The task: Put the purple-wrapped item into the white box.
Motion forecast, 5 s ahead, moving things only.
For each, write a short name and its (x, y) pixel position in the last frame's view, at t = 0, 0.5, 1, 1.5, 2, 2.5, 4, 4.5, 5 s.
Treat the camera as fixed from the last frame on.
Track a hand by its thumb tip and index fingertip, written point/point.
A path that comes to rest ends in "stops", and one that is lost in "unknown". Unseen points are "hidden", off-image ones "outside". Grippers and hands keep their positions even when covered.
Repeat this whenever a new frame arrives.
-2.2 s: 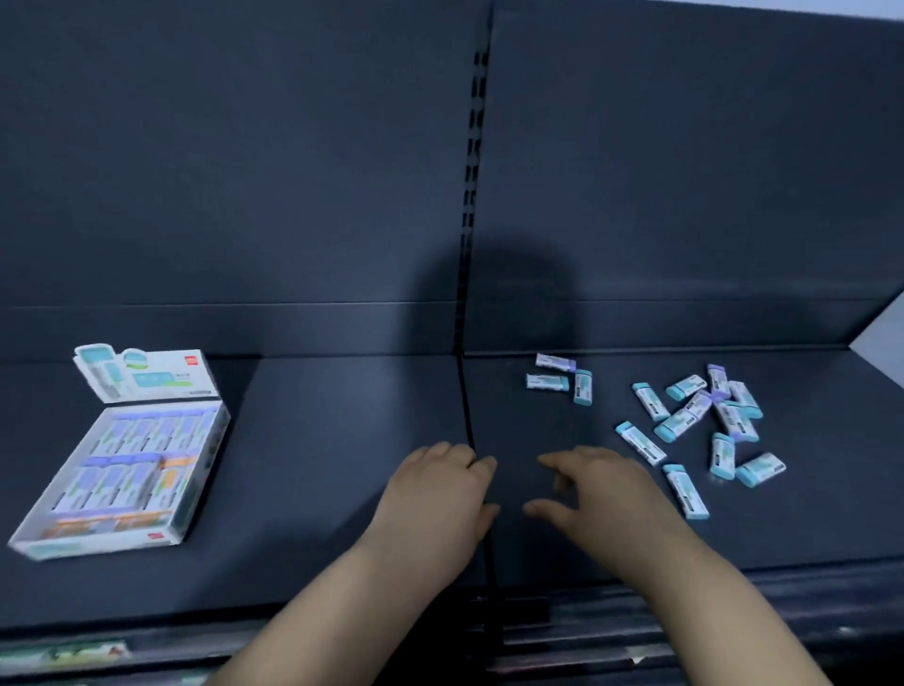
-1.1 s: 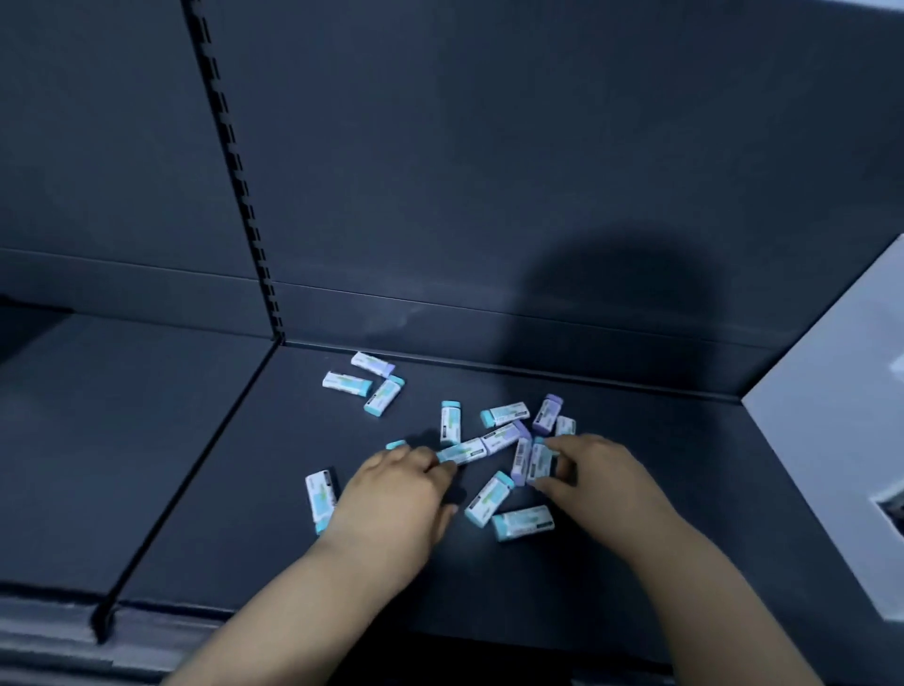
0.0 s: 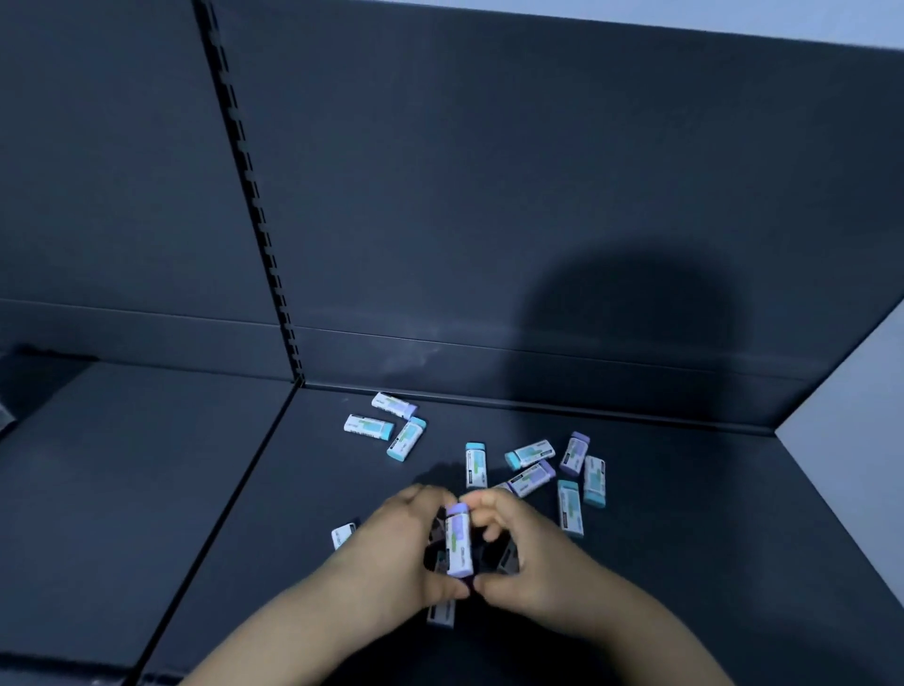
purple-wrapped eraser: (458, 540) (404, 542) (397, 547) (399, 547) (395, 537) (278, 526) outside outside outside
purple-wrapped eraser: (530, 480) (524, 478) (450, 539) (418, 538) (427, 529) (316, 532) outside outside outside
left hand: (472, 573)/(470, 493) (418, 563)/(413, 475) (413, 562)/(417, 482) (413, 569)/(418, 484) (419, 558)/(411, 469) (298, 554)/(315, 459) outside outside outside
right hand: (470, 579)/(449, 508) (531, 474)/(518, 449) (441, 523)/(431, 498) (418, 582)/(410, 481) (413, 572)/(415, 491) (290, 580)/(313, 494) outside outside outside

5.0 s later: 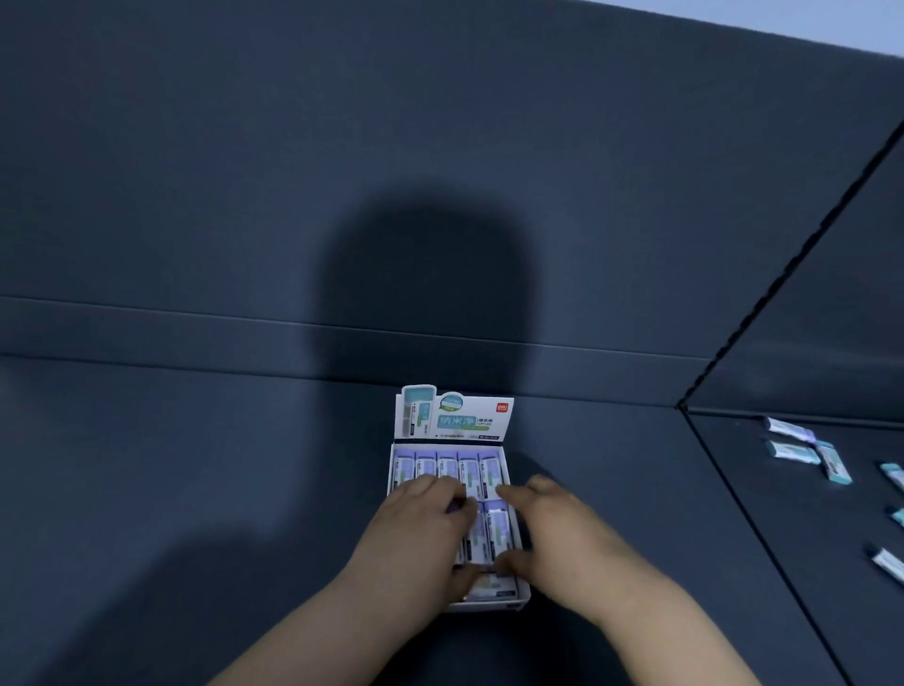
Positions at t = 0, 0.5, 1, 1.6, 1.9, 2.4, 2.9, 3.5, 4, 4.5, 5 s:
purple-wrapped eraser: outside outside outside outside outside outside outside outside outside (841, 514) (828, 515)
purple-wrapped eraser: (790, 430) (790, 430) (790, 430) (790, 430) (790, 430) (790, 430) (790, 430) (790, 430) (790, 430) (790, 430) (832, 429)
left hand: (484, 619)/(469, 556) (489, 558)/(487, 478) (510, 581)/(515, 542) (886, 660)/(843, 562) outside/(902, 564) (884, 573)/(856, 508) outside/(901, 479) outside/(871, 539) (878, 545)/(836, 513) (838, 509)/(820, 477) (827, 502)/(806, 483)
right hand: (487, 548)/(486, 468) (487, 551)/(486, 468) (556, 567)/(562, 508) outside/(895, 576) outside outside outside outside outside (825, 450)/(808, 434) (838, 428)/(829, 417)

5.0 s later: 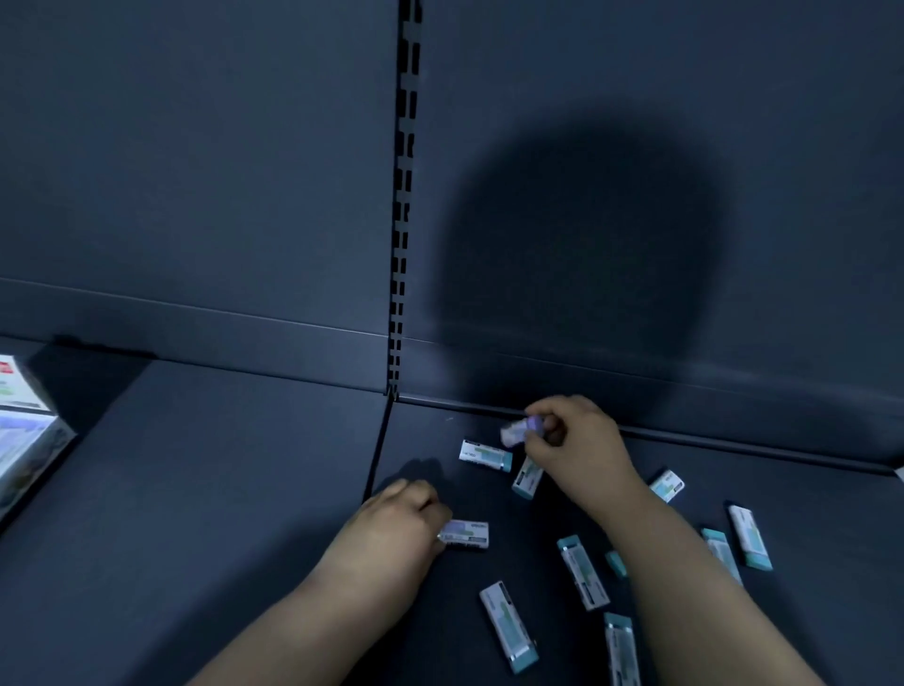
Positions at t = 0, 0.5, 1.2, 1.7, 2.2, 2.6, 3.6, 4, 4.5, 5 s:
purple-wrapped eraser: (463, 533) (453, 548) (459, 548) (437, 589) (353, 657) (72, 599) outside outside outside outside
purple-wrapped eraser: (523, 430) (497, 523) (514, 550) (496, 599) (416, 650) (163, 592) outside outside outside outside
left hand: (456, 517)/(464, 491) (445, 524)/(459, 497) (458, 537)/(473, 499) (399, 618)/(417, 588) outside/(334, 656) (25, 622)/(67, 570) outside outside outside outside
right hand: (531, 429)/(524, 415) (495, 502)/(470, 482) (509, 547)/(501, 509) (503, 621)/(502, 584) (430, 685)/(423, 635) (177, 622)/(168, 576) outside outside outside outside

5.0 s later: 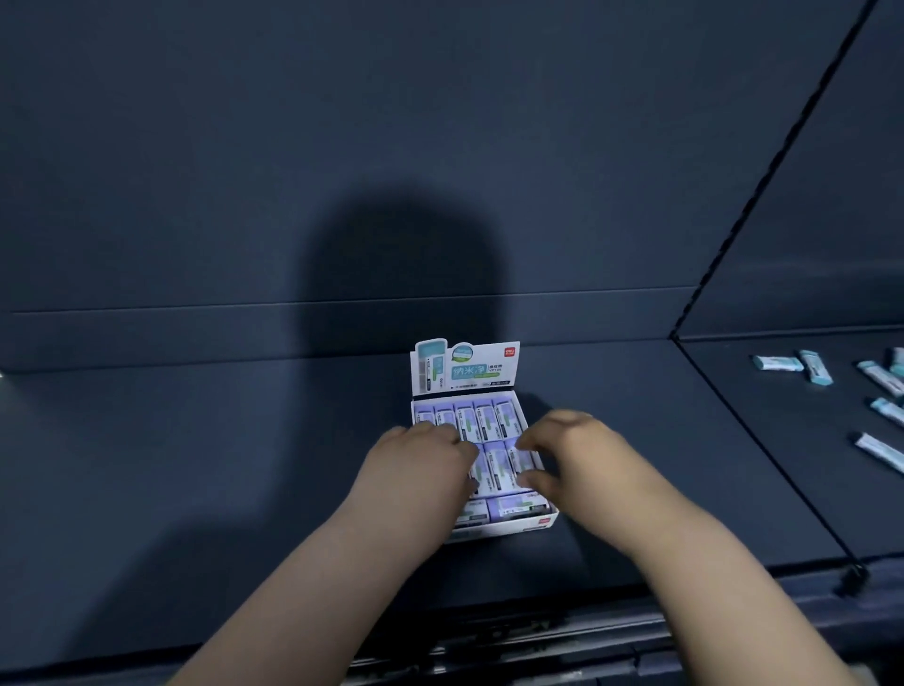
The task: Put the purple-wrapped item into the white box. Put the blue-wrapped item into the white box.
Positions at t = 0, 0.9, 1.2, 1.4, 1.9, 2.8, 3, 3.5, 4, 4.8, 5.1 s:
blue-wrapped eraser: (881, 453) (881, 453) (881, 453) hidden hidden (885, 457) (882, 458) (867, 435) outside (878, 451) (875, 452)
blue-wrapped eraser: (888, 412) (888, 412) (888, 412) (888, 412) (888, 412) (888, 412) (888, 412) (888, 412) (903, 418) (894, 439) outside
left hand: (484, 460)/(481, 434) (767, 441)/(736, 395) (843, 453)/(809, 397) (844, 445)/(810, 397) (873, 436)/(843, 388) (881, 452)/(873, 406) (884, 446)/(871, 413) (879, 423)/(840, 436) outside/(893, 402) outside/(869, 402) (903, 462)/(860, 401)
right hand: (511, 466)/(507, 432) (752, 454)/(729, 408) (820, 476)/(792, 433) (828, 470)/(800, 429) (855, 451)/(830, 416) outside outside outside/(903, 424) outside outside/(891, 420) outside/(875, 398)

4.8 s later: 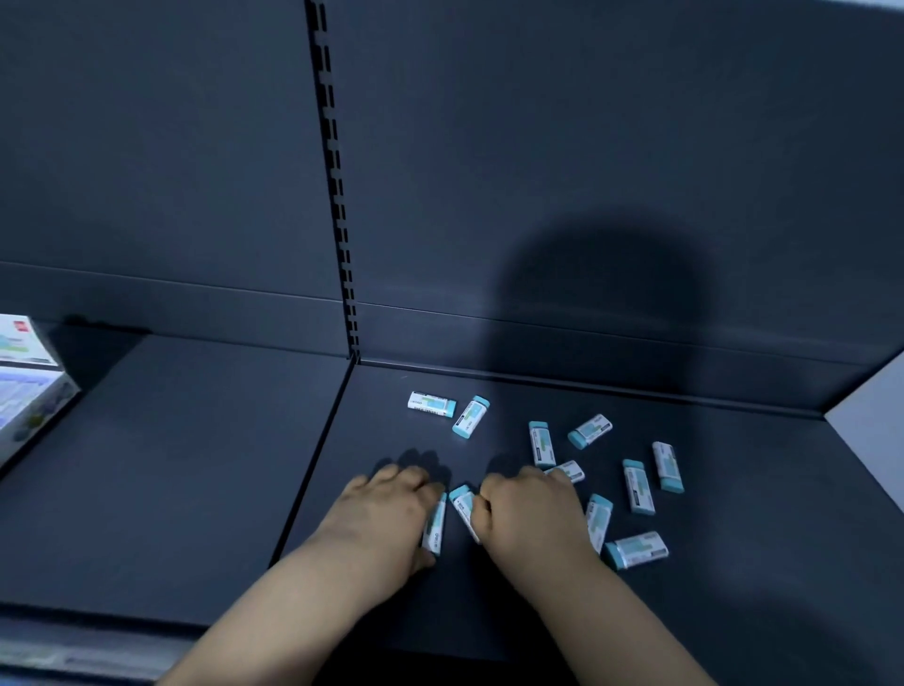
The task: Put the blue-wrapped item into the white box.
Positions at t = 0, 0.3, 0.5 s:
right hand: (478, 486)/(487, 490) (484, 483)/(463, 458) (472, 548)/(454, 486)

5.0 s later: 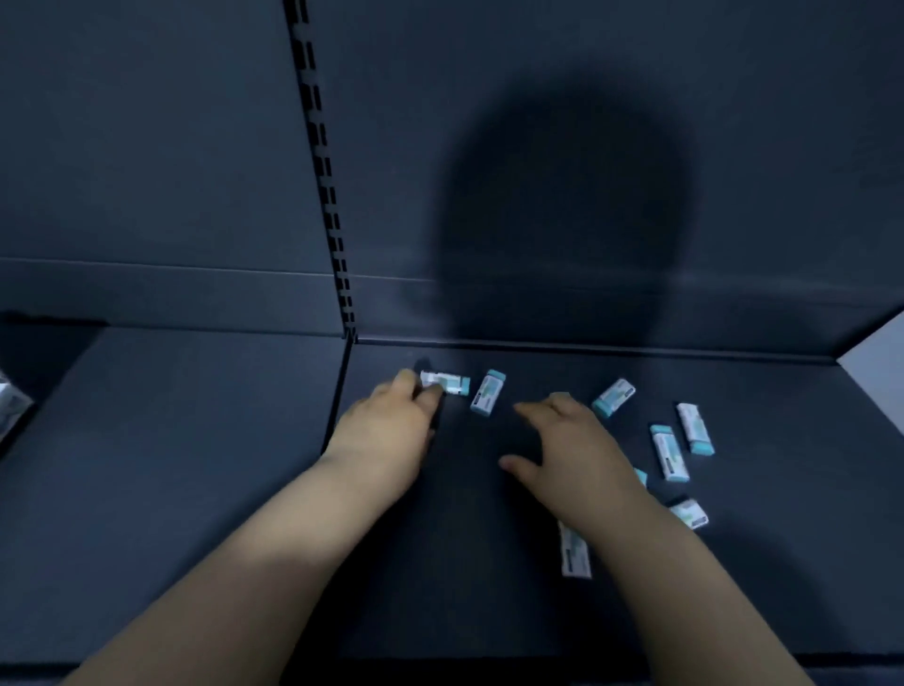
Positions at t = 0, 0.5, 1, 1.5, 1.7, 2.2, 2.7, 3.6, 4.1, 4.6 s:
blue-wrapped eraser: (446, 382) (455, 393) (452, 432) (450, 440) (449, 437) (384, 450) (37, 492) outside outside hidden
blue-wrapped eraser: (487, 392) (486, 402) (488, 435) (498, 438) (491, 433) (416, 454) (50, 485) outside outside hidden
left hand: (433, 419)/(440, 365) (440, 395)/(453, 363) (456, 453)/(446, 410) (450, 467)/(466, 391) (456, 465)/(462, 403) (398, 486)/(395, 408) (35, 551)/(65, 442) outside outside outside
right hand: (496, 447)/(511, 384) (470, 422)/(484, 367) (478, 449)/(488, 393) (472, 458)/(484, 398) (467, 454)/(481, 398) (391, 483)/(399, 392) (8, 529)/(60, 404) outside outside outside/(11, 359)

